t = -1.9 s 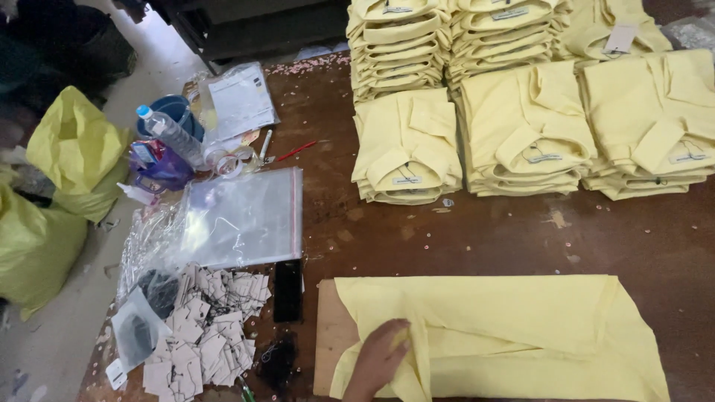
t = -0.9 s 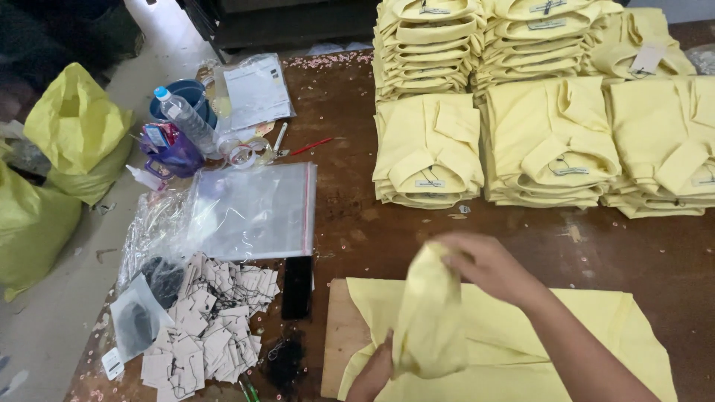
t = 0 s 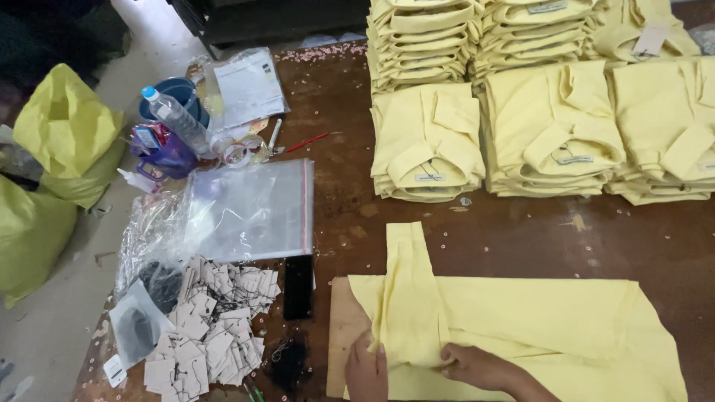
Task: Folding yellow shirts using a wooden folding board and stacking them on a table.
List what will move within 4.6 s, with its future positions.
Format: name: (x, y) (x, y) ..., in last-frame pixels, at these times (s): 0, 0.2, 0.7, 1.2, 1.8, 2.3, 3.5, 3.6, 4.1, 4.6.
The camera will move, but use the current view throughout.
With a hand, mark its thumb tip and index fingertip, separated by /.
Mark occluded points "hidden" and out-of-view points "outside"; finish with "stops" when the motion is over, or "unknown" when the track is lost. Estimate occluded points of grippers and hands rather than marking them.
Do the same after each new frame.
yellow collared shirt: (508, 335) (503, 334) (510, 337) (518, 340) (517, 340) (509, 342) (485, 347) (487, 346) (475, 337) (426, 349)
left hand: (380, 348)/(370, 340) (417, 336)/(406, 317) (473, 322)/(455, 297) (656, 379)/(629, 344) (687, 391)/(668, 367) (667, 391)/(660, 364) outside/(632, 368) outside/(634, 366) (618, 393)/(603, 354) (402, 381)/(405, 353)
right hand: (443, 369)/(450, 363) (447, 312)/(450, 295) (587, 302)/(593, 280) (658, 327)/(662, 296) (657, 324)/(661, 293) (627, 302)/(625, 287) (580, 340)/(563, 336) (591, 341)/(572, 336) (608, 354)/(591, 345) (389, 322)/(404, 325)

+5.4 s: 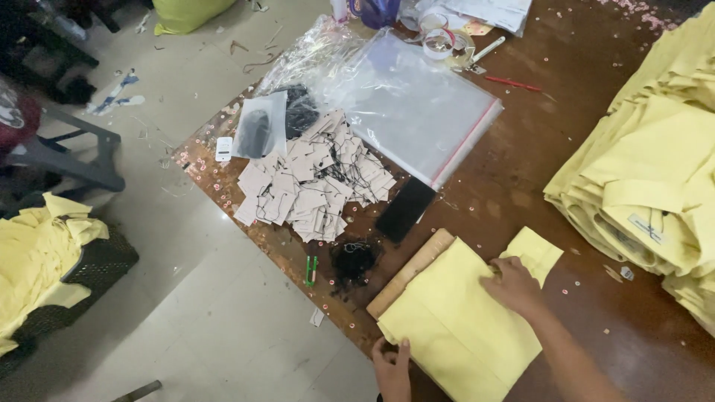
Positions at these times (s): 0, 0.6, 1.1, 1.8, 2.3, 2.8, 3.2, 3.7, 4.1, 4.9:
yellow collared shirt: (460, 324) (456, 322) (475, 363) (487, 358) (495, 359) (487, 347) (482, 348) (557, 360) outside (504, 319)
wooden folding board: (411, 271) (484, 362) outside (534, 399) (538, 362) (621, 391) outside stops
left hand: (402, 334)/(387, 341) outside/(397, 399) outside outside outside outside outside (494, 358)/(485, 360) (533, 369)/(516, 363) (443, 308)/(432, 317)
right hand: (483, 277)/(491, 267) (526, 308)/(507, 272) (526, 373)/(511, 352) outside outside unknown

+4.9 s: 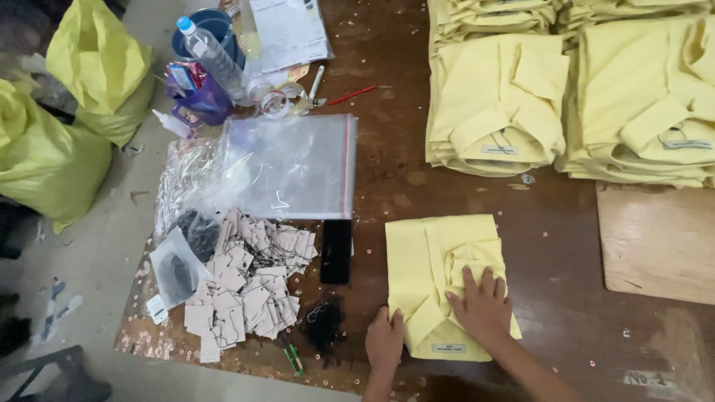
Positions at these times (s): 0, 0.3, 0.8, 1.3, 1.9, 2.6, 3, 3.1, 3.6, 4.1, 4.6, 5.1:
yellow collared shirt: (447, 285) (413, 282) (374, 285) (381, 286) (495, 294) (580, 318) (579, 313) (579, 313) (579, 313) (549, 287) stops
paper hang tag with black string: hidden hidden (240, 298) (236, 292) (299, 289) (575, 353) (595, 367) (593, 373) (595, 392) (668, 369) (617, 375) (643, 384)
left hand: (397, 311)/(395, 323) (360, 308)/(359, 314) (259, 309)/(251, 301) (256, 295)/(249, 281) (310, 296)/(302, 278) (565, 339)/(567, 331) (588, 340)/(597, 343) (590, 344)/(599, 347) (577, 366)/(579, 372) (569, 358)/(569, 356) (599, 365)/(597, 361) (571, 336)/(568, 339)
right hand: (449, 292)/(468, 267) (413, 294)/(432, 264) (379, 299)/(387, 264) (388, 299)/(395, 265) (513, 315)/(520, 280) (605, 346)/(590, 321) (605, 372)/(595, 358) (608, 375)/(597, 338) (677, 378)/(668, 390) (620, 380)/(615, 372) (570, 358)/(562, 352) outside/(588, 393)

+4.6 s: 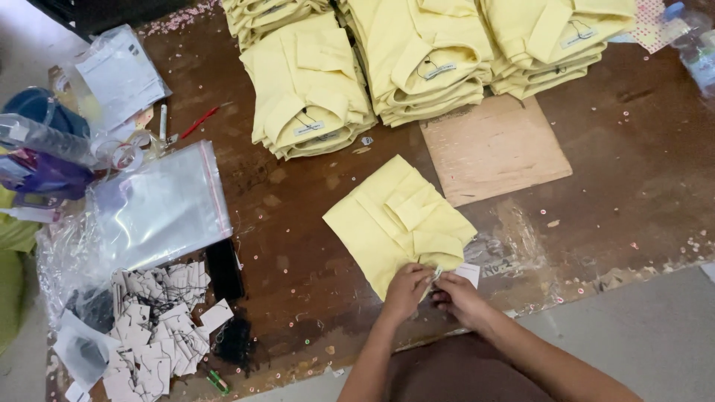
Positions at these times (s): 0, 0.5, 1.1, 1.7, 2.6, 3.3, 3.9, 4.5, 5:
yellow collared shirt: (399, 227) (398, 227) (398, 227) (398, 227) (398, 227) (398, 226) (397, 228) (385, 238) (320, 132)
paper hang tag with black string: (467, 275) (465, 275) (449, 292) (444, 306) (429, 307) (435, 283) (416, 273) hidden hidden
left hand: (428, 275)/(433, 271) (407, 260)/(408, 263) (418, 272)/(415, 253) (426, 280)/(431, 261) (428, 277)/(428, 267) (406, 289)/(407, 267) (390, 282)/(384, 274) (354, 271)/(354, 275) (245, 133)/(252, 125)
right hand: (433, 277)/(433, 274) (448, 311)/(442, 300) (450, 297)/(447, 289) (435, 281)/(433, 281) (432, 278)/(431, 283) (439, 277)/(438, 267) (417, 264)/(410, 263) (396, 214)/(408, 210) (339, 93)/(349, 83)

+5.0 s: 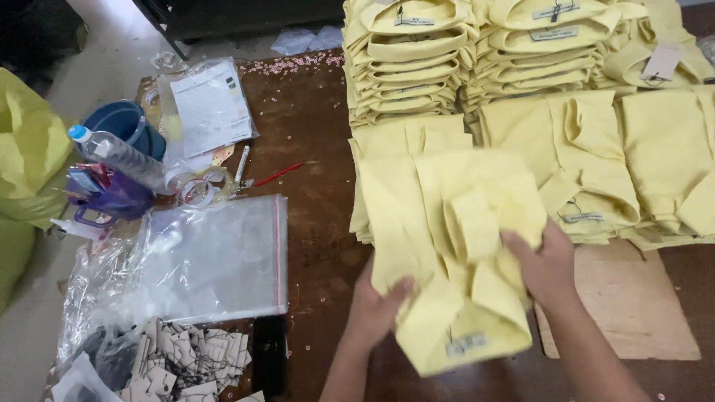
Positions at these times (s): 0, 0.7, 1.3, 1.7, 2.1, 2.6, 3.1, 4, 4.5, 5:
yellow collared shirt: (449, 251) (406, 148) stops
left hand: (415, 278)/(400, 248) outside/(404, 383) outside outside outside outside outside outside outside outside
right hand: (506, 234)/(512, 220) (463, 387)/(459, 375) outside outside outside outside outside outside outside outside

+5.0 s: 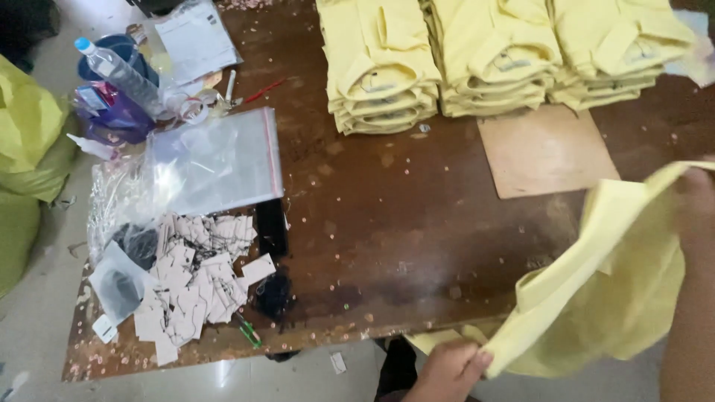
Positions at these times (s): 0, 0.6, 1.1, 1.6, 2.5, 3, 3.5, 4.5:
wooden folding board: (547, 151) (547, 151) (547, 151) (547, 151) (547, 151) (593, 135) (647, 139) (355, 238)
yellow collared shirt: (592, 279) (444, 243) (454, 234) (469, 221) (466, 218) (476, 210) (465, 217) (462, 214)
left hand: (489, 352)/(474, 373) (369, 265)/(363, 255) (409, 172)/(400, 157) (379, 219)/(367, 204) (395, 207)/(383, 190) (497, 211)/(498, 187) (378, 274)/(367, 260) (312, 277)/(298, 259)
right hand: (673, 190)/(663, 177) (449, 232)/(460, 216) (572, 189)/(595, 188) (550, 124)/(576, 105) (614, 172)/(630, 175) (615, 154)/(646, 170) (651, 154)/(658, 162) (485, 285)/(486, 269)

